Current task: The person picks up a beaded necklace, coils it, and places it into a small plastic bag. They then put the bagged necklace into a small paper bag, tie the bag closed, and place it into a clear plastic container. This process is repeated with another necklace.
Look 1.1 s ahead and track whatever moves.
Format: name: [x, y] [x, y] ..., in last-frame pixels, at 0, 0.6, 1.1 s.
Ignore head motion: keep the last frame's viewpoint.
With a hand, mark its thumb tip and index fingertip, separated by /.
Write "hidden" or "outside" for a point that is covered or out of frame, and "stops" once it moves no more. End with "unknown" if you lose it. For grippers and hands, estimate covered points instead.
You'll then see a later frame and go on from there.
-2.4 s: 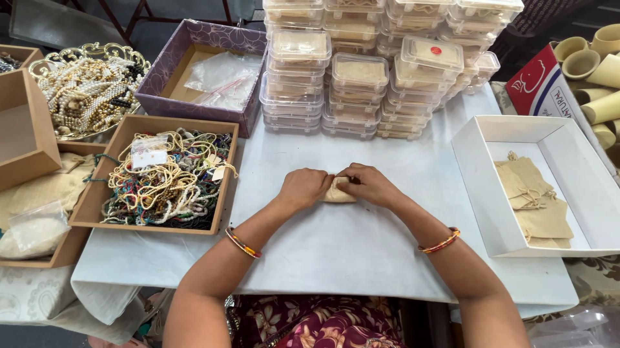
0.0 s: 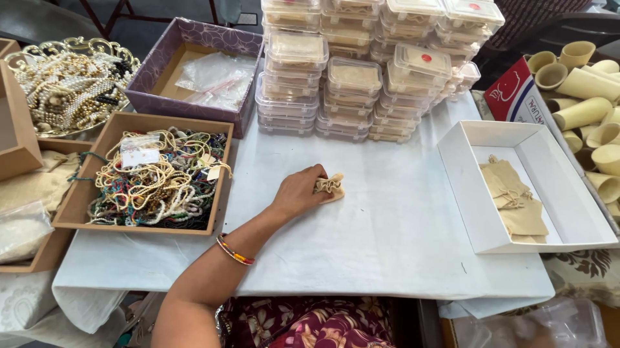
small beige drawstring pouch: [330, 189] [331, 187] [320, 152]
clear plastic container: hidden [485, 336] [427, 171]
left hand: [331, 195]/[322, 180] [332, 195]/[322, 179] [315, 165]/[308, 150]
right hand: [488, 318]/[511, 305] [472, 328]/[488, 316] [403, 211]/[405, 197]

